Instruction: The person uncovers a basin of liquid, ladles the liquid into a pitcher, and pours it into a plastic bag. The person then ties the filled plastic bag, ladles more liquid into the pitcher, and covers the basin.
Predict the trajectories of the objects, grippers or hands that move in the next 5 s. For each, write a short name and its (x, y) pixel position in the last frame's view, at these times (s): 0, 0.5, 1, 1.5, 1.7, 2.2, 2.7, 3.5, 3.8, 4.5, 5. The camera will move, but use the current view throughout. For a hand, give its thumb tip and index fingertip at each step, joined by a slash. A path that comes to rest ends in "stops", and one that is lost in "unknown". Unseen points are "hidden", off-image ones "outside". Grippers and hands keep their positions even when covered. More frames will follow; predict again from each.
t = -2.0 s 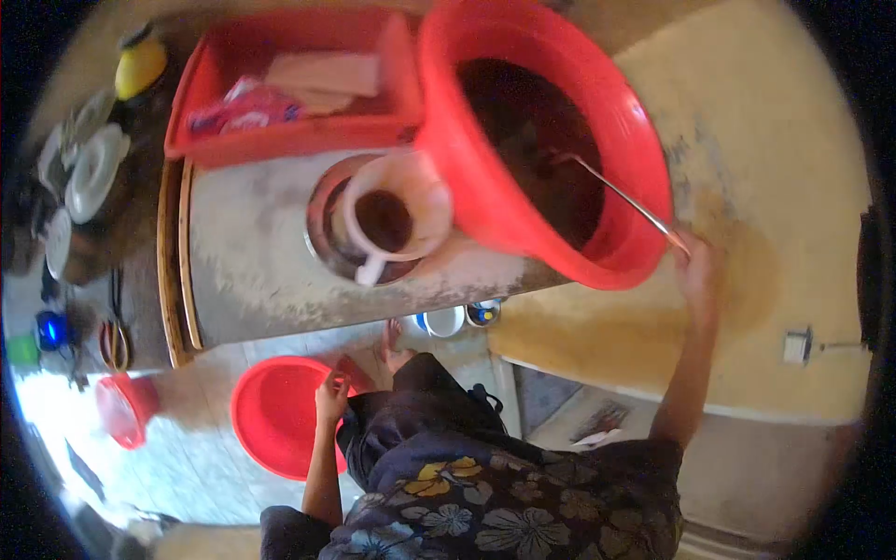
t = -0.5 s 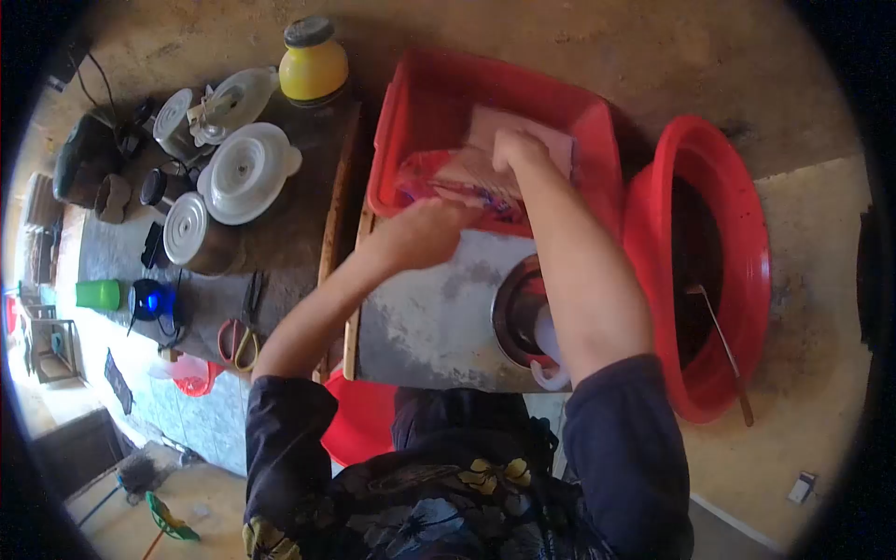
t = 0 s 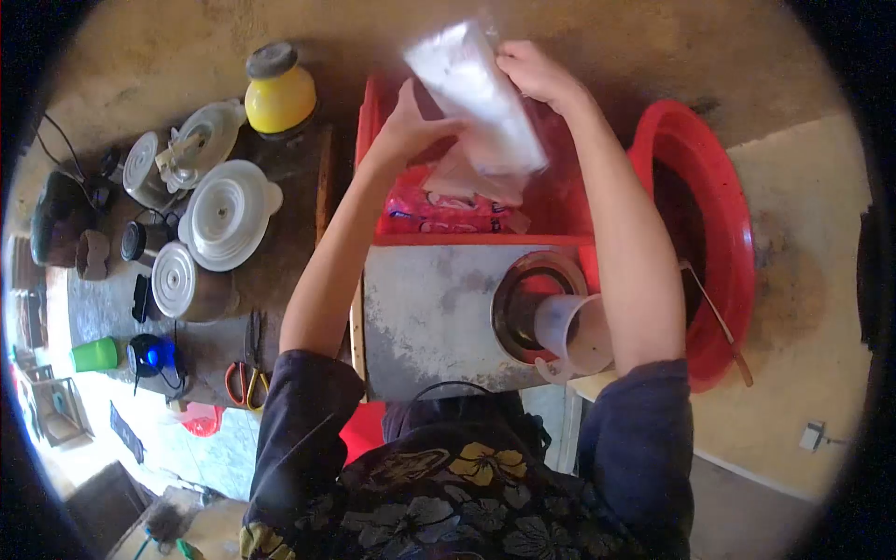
pack of clear plastic bags: (476, 101) (473, 103) (449, 113) (477, 108) (483, 109) (474, 156) (450, 134) (415, 104) stops
single clear plastic bag: hidden hidden hidden hidden hidden (530, 104) (526, 208) (495, 491) (532, 502) (550, 507) (513, 473)
left hand: (455, 116)/(434, 97) (458, 96)/(472, 90) (442, 140)/(472, 120) (475, 133)/(440, 74) (490, 123)/(483, 71) (503, 106)/(493, 75) (424, 108)/(375, 8) (390, 526)/(373, 535) (527, 503)/(518, 502) (529, 535)/(527, 511) (486, 504)/(480, 507)
right hand: (493, 62)/(487, 64) (542, 153)/(541, 149) (514, 161)/(525, 141) (479, 116)/(476, 125) (488, 106)/(489, 111) (583, 49)/(581, 60) (617, 63)/(595, 77) (561, 455)/(566, 452) (540, 476)/(555, 469) (581, 488)/(565, 484) (548, 443)/(552, 435)

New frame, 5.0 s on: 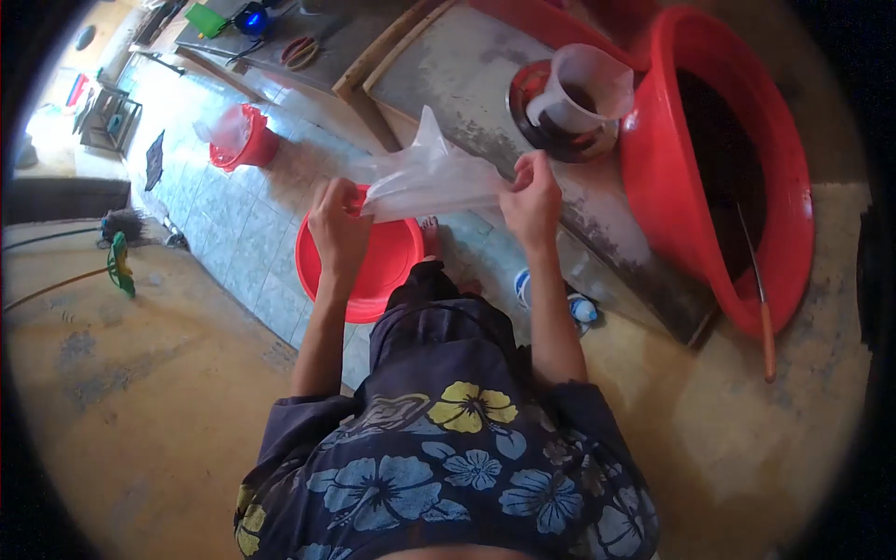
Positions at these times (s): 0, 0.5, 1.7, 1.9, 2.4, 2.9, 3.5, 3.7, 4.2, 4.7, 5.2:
clear plastic pitcher: (585, 91) (585, 91) (585, 91) (585, 91) (585, 91) (592, 79) (526, 80) (526, 44) outside outside outside
single clear plastic bag: (428, 179) (392, 177) (429, 45) (412, 44) (447, 55) (458, 47) (474, 18) (487, 5) outside outside outside
left hand: (371, 203)/(362, 191) (372, 153)/(380, 143) (400, 31)/(424, 18) (376, 45)/outside (432, 63)/(441, 22) (455, 45)/outside (459, 32)/outside (462, 37)/outside outside outside outside
right hand: (492, 195)/(502, 177) (405, 183)/(400, 160) (406, 82)/(412, 76) (397, 75)/(405, 63) (528, 90)/(546, 91) (529, 86)/(533, 84) (579, 104)/(580, 108) (566, 28)/(574, 60) outside outside outside

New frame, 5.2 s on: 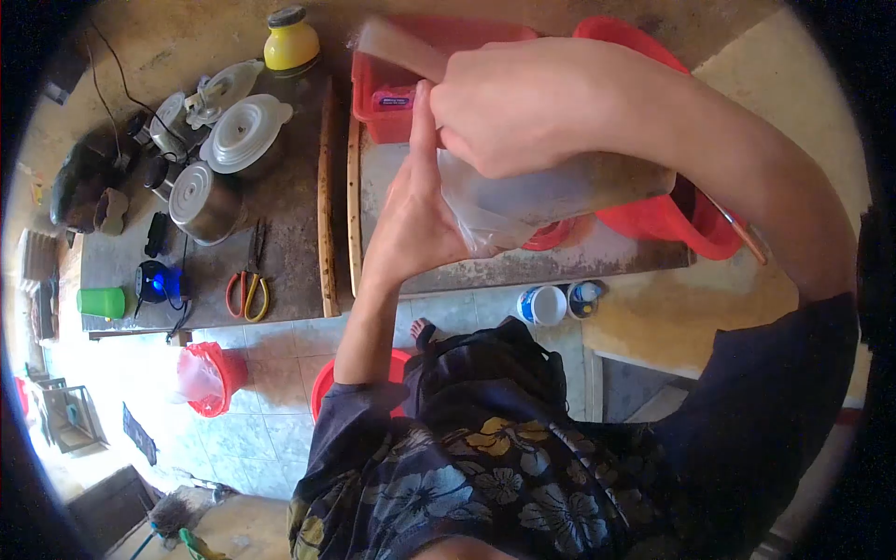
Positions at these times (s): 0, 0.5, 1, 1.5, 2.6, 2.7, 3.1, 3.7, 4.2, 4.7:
clear plastic pitcher: (560, 189) (573, 96) (562, 113) (499, 116) (461, 120) (456, 120) (474, 62) (530, 49) (565, 56) (524, 45)
single clear plastic bag: (479, 217) (467, 159) (457, 113) (414, 155) (392, 181) (391, 178) (400, 127) (435, 109) (463, 102) hidden
left hand: (511, 238)/(409, 93) (509, 198)/(412, 108) (468, 173)/(405, 122) (439, 185)/(412, 157) (424, 206)/(342, 167) (431, 206)/(342, 165) (464, 168)/(342, 119) (484, 151)/(388, 90) (500, 143)/(407, 72) unknown
right hand: (465, 141)/(500, 134) (483, 176)/(474, 158) (471, 216)/(464, 198) (438, 240)/(430, 231) (435, 280)/(423, 272) (439, 279)/(429, 274) (466, 232)/(461, 226) (475, 226)/(476, 215) (480, 225)/(466, 197) (467, 214)/(438, 175)

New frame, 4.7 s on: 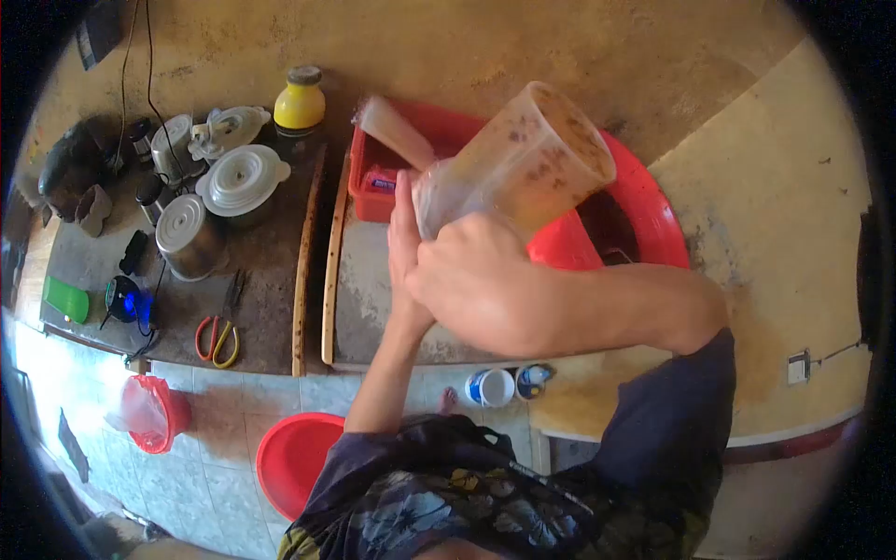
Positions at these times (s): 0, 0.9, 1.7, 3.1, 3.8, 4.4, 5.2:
clear plastic pitcher: (518, 165) (507, 176) (484, 179) (476, 181) (442, 207) (456, 239) (458, 256)
single clear plastic bag: hidden hidden hidden (407, 221) (380, 246) (407, 272) (413, 276)
right hand: (460, 295)/(439, 263) (456, 302)/(434, 256) (429, 303)/(425, 296) (461, 312)/(461, 301) (424, 308)/(418, 295) (442, 289)/(455, 286) (496, 262)/(502, 267)

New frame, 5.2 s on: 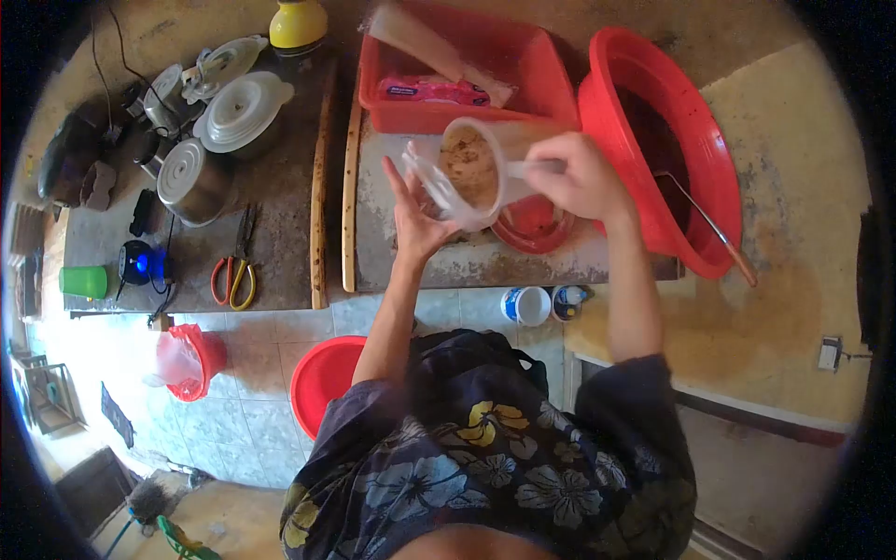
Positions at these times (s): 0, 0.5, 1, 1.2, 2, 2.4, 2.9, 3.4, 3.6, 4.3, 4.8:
clear plastic pitcher: (490, 168) (563, 182) stops
single clear plastic bag: (437, 193) (471, 184) (422, 183) (419, 196) (376, 179) (406, 197) (344, 248) (365, 233) (411, 245) (412, 249) (423, 233)
left hand: (475, 224)/(379, 163) (473, 179)/(361, 133) (398, 166)/(364, 121) (379, 176)/(368, 142) (407, 196)/(401, 128) (446, 126)/(457, 121) (370, 239)/(389, 231) (411, 222)/(408, 244) (432, 277)/(445, 276) (396, 237)/(395, 227) (429, 198)/(420, 184)
right hand: (537, 177)/(544, 183) (593, 218)/(584, 210) (471, 162)/(450, 141) (501, 122)/(479, 112) (375, 102)/(360, 94) outside (397, 205)/(401, 201) (487, 254)/(494, 275) (483, 242)/(489, 254) (387, 191)/(404, 185) (430, 205)/(437, 196)

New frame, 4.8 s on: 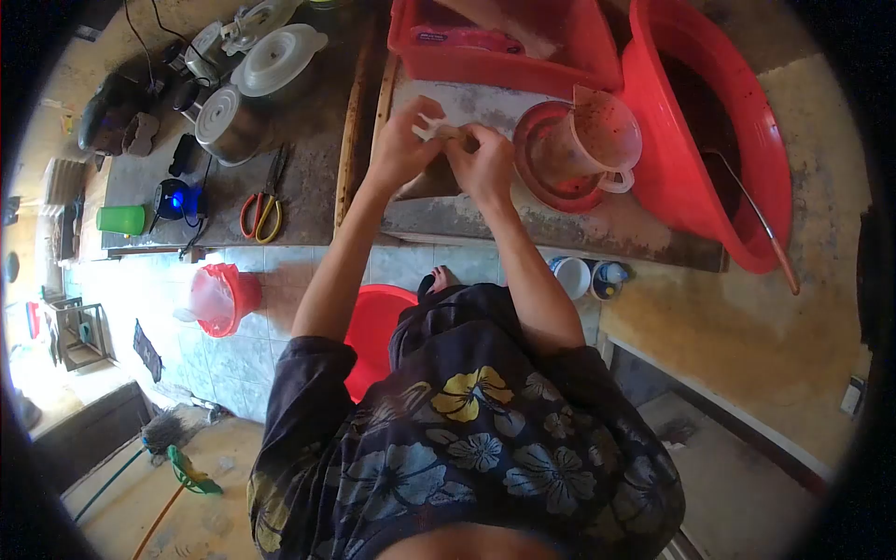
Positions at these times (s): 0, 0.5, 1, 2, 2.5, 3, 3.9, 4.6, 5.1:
metal ladle with wooden handle: (755, 207) (755, 207) (755, 207) (755, 207) (755, 207) (755, 207) (755, 207) (765, 211) (774, 185)
single clear plastic bag: (438, 171) (447, 163) (441, 170) (426, 153) (375, 116) (381, 120) (301, 133) stops
left hand: (446, 136)/(439, 122) (437, 138)/(433, 131) (435, 135)/(438, 123) (413, 58)/(418, 93) outside (357, 123)/(368, 108) (255, 149)/(243, 142) (494, 183)/(480, 170) (532, 217)/(518, 213)
right hand: (449, 143)/(457, 136) (456, 137)/(459, 113) (453, 136)/(442, 107) (442, 133)/(443, 111) (426, 133)/(403, 76) (448, 132)/(451, 95) (564, 276)/(560, 245) (793, 282)/(801, 264) (789, 265)/(796, 246)

